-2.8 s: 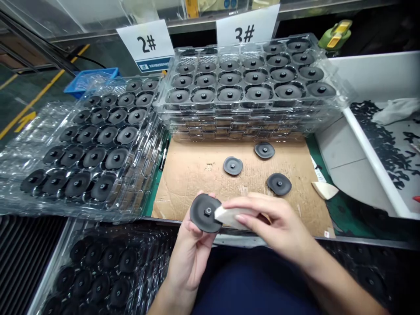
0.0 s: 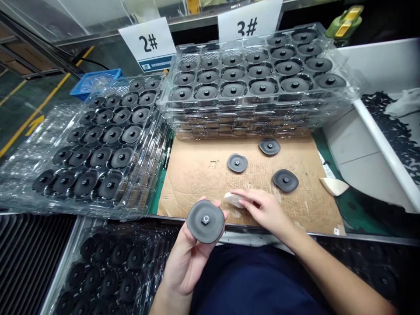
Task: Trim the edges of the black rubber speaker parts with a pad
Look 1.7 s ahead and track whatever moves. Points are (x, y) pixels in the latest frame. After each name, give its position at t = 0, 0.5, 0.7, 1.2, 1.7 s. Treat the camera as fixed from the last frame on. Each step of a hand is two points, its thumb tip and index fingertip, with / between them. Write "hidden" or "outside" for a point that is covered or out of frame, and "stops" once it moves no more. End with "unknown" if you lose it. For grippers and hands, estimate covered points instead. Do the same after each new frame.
black rubber speaker part: (205, 220) (202, 214) (198, 217) (189, 216) (174, 188)
cream wedge-shaped pad: (235, 200) (207, 222) (193, 231) (219, 195) (195, 184)
left hand: (187, 223)/(201, 200) (197, 221)/(202, 200) (193, 224)/(198, 198) (170, 219)/(192, 194) (177, 203)/(156, 171)
right hand: (244, 199)/(232, 191) (207, 226)/(190, 212) (210, 236)/(190, 219) (223, 194)/(216, 187) (207, 184)/(199, 176)

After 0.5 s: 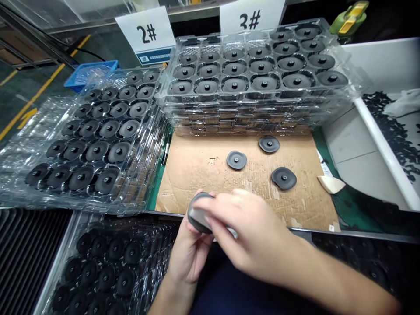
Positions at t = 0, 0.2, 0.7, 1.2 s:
black rubber speaker part: (200, 211) (196, 214) (187, 213) (172, 185)
cream wedge-shaped pad: (205, 219) (191, 227) (217, 193) (193, 181)
left hand: (195, 218)/(200, 197) (191, 220)/(196, 195) (168, 215)/(190, 191) (175, 200)/(153, 168)
right hand: (205, 222)/(188, 209) (208, 233)/(188, 215) (221, 192)/(214, 184) (205, 181)/(198, 173)

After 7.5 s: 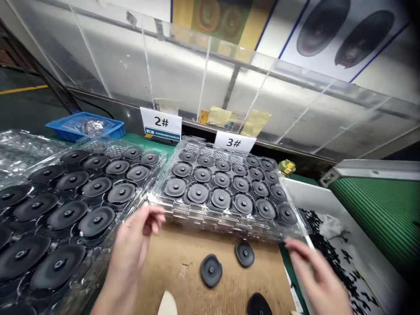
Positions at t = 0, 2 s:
clear plastic tray of black parts: (223, 182) (270, 152)
left hand: (153, 205)/(162, 213) (152, 126)/(154, 118)
right hand: (306, 242)/(302, 229) (353, 193)/(357, 178)

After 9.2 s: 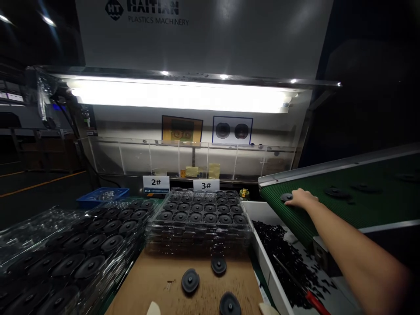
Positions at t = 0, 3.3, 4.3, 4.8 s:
cream wedge-shaped pad: (154, 309) (154, 309) (137, 274) (143, 311)
black rubber speaker part: (287, 198) (111, 310) (133, 297) (150, 311)
right hand: (287, 196)/(290, 194) (161, 297)/(164, 289) (139, 284)/(134, 273) (156, 311)/(145, 306)

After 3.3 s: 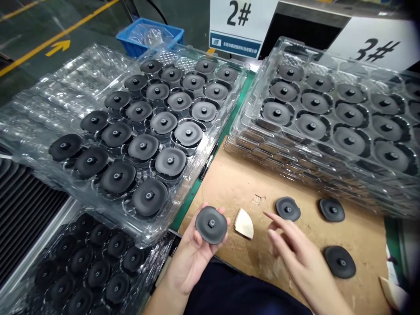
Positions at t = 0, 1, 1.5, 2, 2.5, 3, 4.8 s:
cream wedge-shaped pad: (243, 224) (325, 309) hidden outside outside hidden hidden
black rubber speaker part: (211, 225) (276, 299) outside outside outside outside outside
left hand: (199, 229)/(206, 205) (289, 307)/(267, 238) outside/(306, 298) unknown
right hand: (271, 236)/(266, 217) outside/(299, 299) unknown

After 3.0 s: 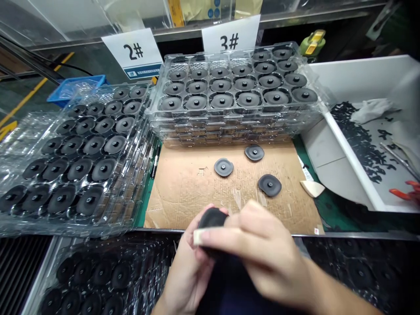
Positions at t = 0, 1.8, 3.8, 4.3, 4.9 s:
cream wedge-shaped pad: (202, 236) (179, 230) (187, 232) (237, 190) (212, 227)
black rubber speaker part: (214, 229) (194, 215) (204, 220) (202, 229) (195, 213)
left hand: (202, 243)/(210, 210) (189, 230)/(191, 198) (188, 234)/(203, 200) (184, 240)/(206, 201) (192, 223)/(188, 197)
right hand: (247, 246)/(217, 238) (204, 234)/(184, 220) (211, 244)/(187, 229) (239, 191)/(228, 180) (225, 236)/(205, 226)

